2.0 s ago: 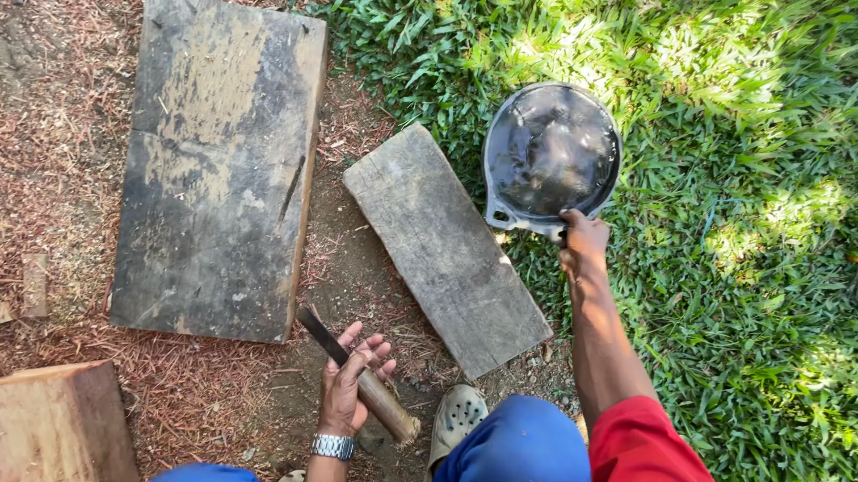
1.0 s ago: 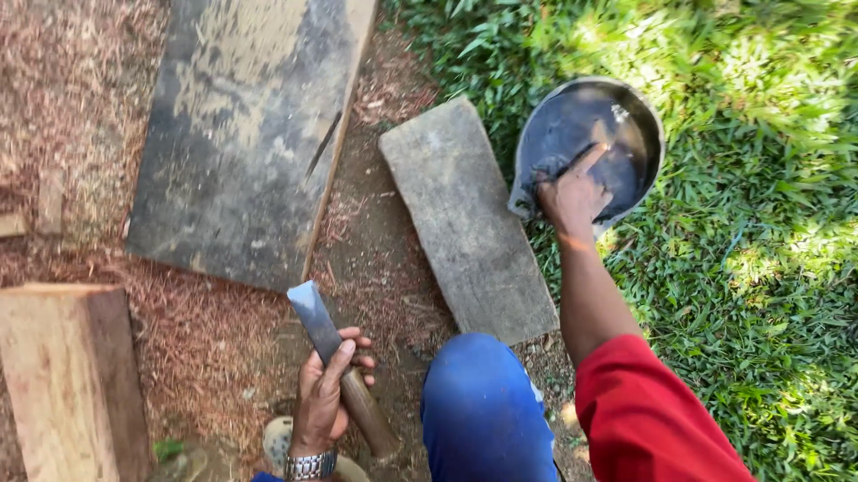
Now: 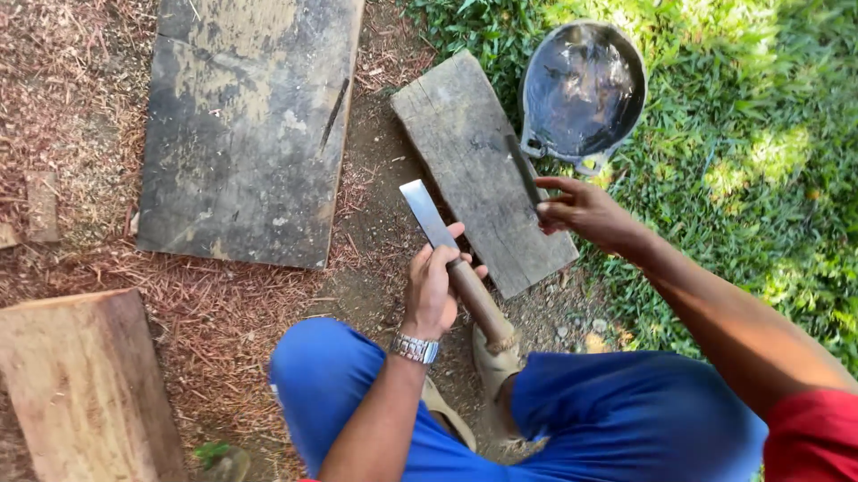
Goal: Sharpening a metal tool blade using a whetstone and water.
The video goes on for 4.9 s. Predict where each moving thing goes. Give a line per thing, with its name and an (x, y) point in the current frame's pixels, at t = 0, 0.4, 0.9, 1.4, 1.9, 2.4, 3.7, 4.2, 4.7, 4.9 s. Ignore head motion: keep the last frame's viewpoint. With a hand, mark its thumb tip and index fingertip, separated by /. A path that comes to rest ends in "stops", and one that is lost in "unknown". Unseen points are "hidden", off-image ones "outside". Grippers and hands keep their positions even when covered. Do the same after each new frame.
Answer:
wooden-handled chisel: (456, 265) (466, 263) (578, 254) (626, 139) (551, 234) (544, 235) (557, 248) (541, 219) (553, 247) (548, 227)
dark rectangular whetstone: (526, 177) (509, 191) (513, 204) (519, 208) (517, 199) (527, 191) stops
left hand: (450, 249)/(461, 229) (469, 248)/(473, 245) (564, 231)/(555, 214) (540, 237)/(498, 229) (513, 228)/(496, 219) (520, 263)/(504, 239) (517, 280)/(520, 284) (513, 279)/(519, 258) (513, 282)/(516, 264) (510, 271)/(507, 243)
right hand: (540, 208)/(530, 184) (509, 224)/(517, 202) (549, 204)/(540, 180) (612, 134)/(593, 123) (527, 224)/(523, 187) (520, 221)/(518, 184) (532, 231)/(530, 200) (517, 208)/(517, 179) (523, 230)/(524, 198) (522, 210)/(519, 184)

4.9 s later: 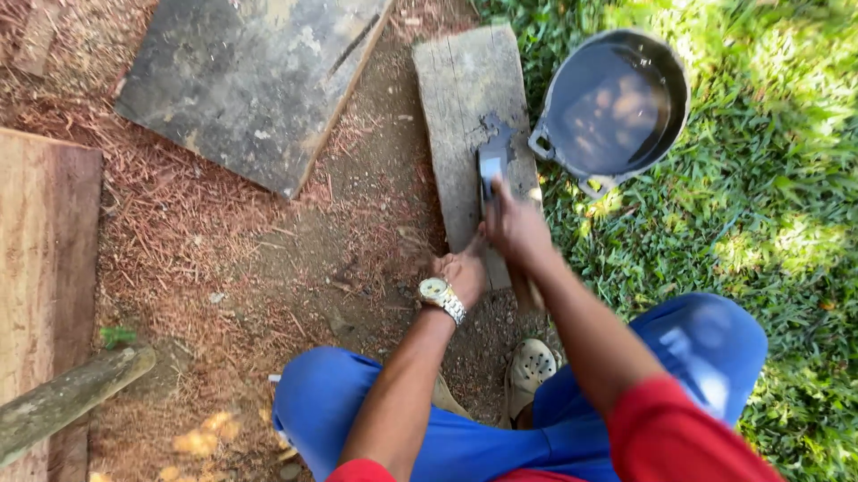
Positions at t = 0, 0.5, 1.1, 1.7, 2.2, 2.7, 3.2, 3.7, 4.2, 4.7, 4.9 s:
wooden-handled chisel: (509, 230) (512, 227) (518, 229) (525, 285) (522, 212) (518, 270) (516, 220) (513, 214) (521, 254) (527, 278) (527, 217)
left hand: (464, 265)/(472, 238) (466, 281)/(486, 237) (472, 268)/(480, 267) (469, 278)/(475, 282) (465, 266)/(470, 274) (472, 273)/(478, 276) (478, 272)/(484, 228) (476, 280)/(479, 280) (475, 275)/(478, 273) stops
right hand: (489, 204)/(498, 178) (486, 197)/(502, 166) (496, 198)/(511, 181) (504, 246)/(512, 215) (496, 184)/(508, 158) (496, 240)/(505, 205) (491, 193)/(499, 178) (489, 187)/(505, 148) (500, 221)/(523, 187) (508, 230)/(524, 195) (504, 186)/(524, 158)

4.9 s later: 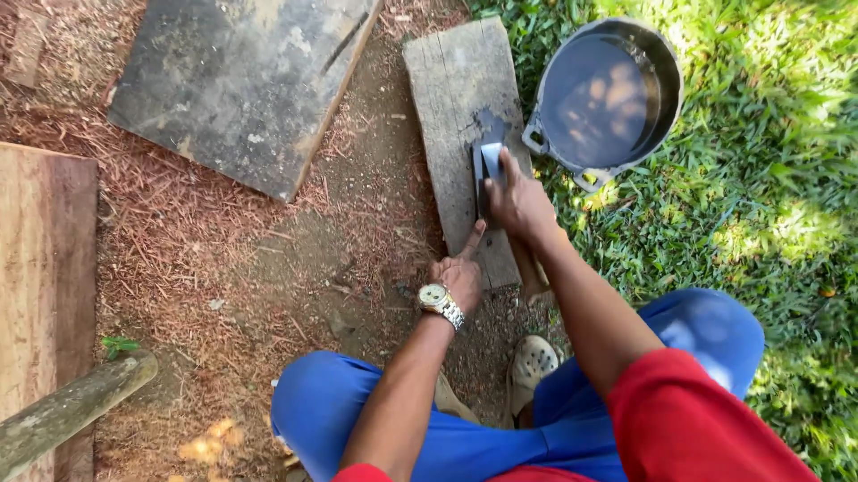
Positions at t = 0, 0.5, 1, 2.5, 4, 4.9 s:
wooden-handled chisel: (513, 220) (514, 277) (518, 219) (506, 250) (513, 252) (511, 264)
right hand: (489, 190)/(509, 161) (493, 237)/(509, 201) (496, 187)/(513, 161) (483, 219)/(498, 181) (495, 216)/(505, 189) (491, 229)/(507, 193)

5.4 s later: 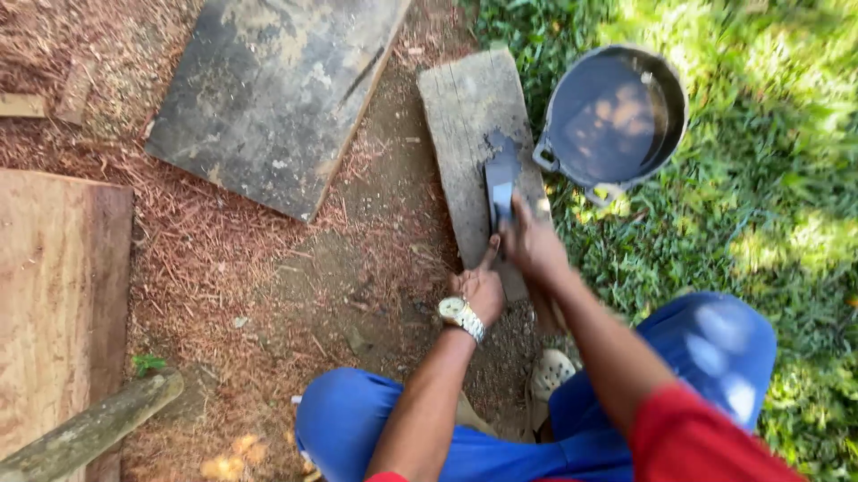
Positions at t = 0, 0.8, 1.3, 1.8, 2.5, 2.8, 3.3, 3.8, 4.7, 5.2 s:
wooden-handled chisel: (526, 257) (525, 233) (528, 296) (526, 240) (530, 227) (529, 246) (526, 248) (526, 270) (526, 261) (565, 246)
left hand: (484, 290)/(488, 285) (482, 297)/(496, 261) (481, 296)/(492, 299) (484, 286)/(497, 265) (485, 287)/(496, 278) (485, 288)/(493, 279) (484, 289)/(496, 273) (484, 274)/(488, 238) (485, 287)/(494, 274) (486, 257)/(499, 259)
right hand: (506, 217)/(521, 189) (504, 209)/(522, 175) (502, 252)/(517, 218) (504, 208)/(517, 178) (506, 212)/(517, 182) (504, 212)/(519, 177) (504, 216)/(516, 181) (502, 235)/(516, 201) (501, 229)/(514, 192) (537, 208)/(554, 170)

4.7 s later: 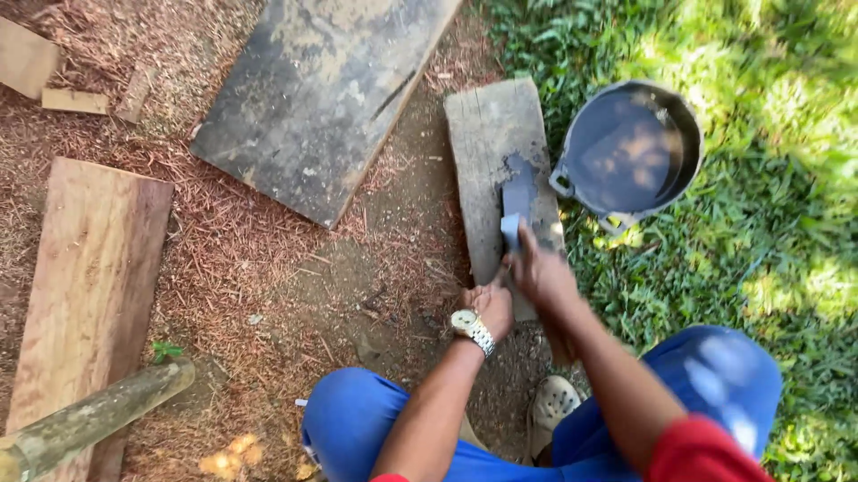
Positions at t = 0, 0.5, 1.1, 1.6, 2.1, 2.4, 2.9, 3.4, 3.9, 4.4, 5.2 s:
wooden-handled chisel: (536, 288) (575, 275) (583, 320) (576, 259) (567, 228) (566, 227) (573, 270) (651, 262) (639, 223) (557, 285) (563, 296)
large wide wooden board: (328, 86) (328, 86) (328, 86) outside outside outside (218, 85) stops
left hand: (495, 311)/(505, 299) (497, 282)/(510, 284) (412, 133)/(420, 131) (388, 114)/(391, 109) (331, 64)/(327, 41) outside (352, 189)/(360, 174) (337, 375)/(337, 347) outside (512, 312)/(526, 297) (513, 317)/(512, 321)
right hand: (513, 255)/(528, 220) (548, 237)/(567, 201) (568, 275)/(557, 270) (563, 233)/(561, 224) (552, 218)/(554, 205) (548, 212)/(549, 192) (565, 242)/(556, 228) (631, 230)/(654, 196) (614, 211)/(625, 178) (534, 256)/(548, 217) (544, 258)/(559, 228)

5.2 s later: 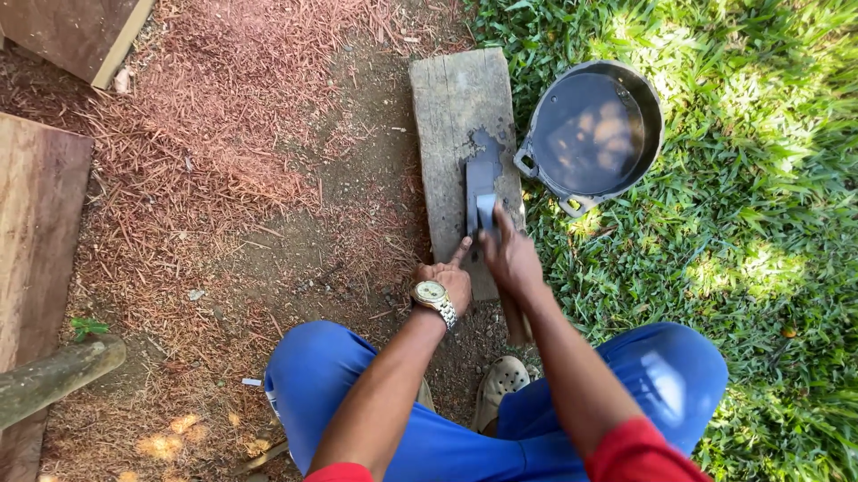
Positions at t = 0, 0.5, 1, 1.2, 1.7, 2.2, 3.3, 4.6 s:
wooden-handled chisel: (501, 266) (504, 233) (499, 282) (501, 233) (501, 268) (497, 282) (508, 243) (494, 285)
left hand: (456, 286)/(455, 291) (454, 282)/(455, 280) (451, 287)/(449, 291) (452, 292)/(454, 285) (457, 285)/(459, 280) (452, 285)/(455, 288) (457, 275)/(457, 282) (451, 283)/(460, 273)
right hand: (486, 229)/(502, 202) (486, 207)/(498, 190) (483, 245)/(496, 218) (482, 197)/(502, 169) (481, 235)/(497, 203) (481, 246)/(497, 214) (493, 207)/(509, 183) (477, 240)/(492, 209)

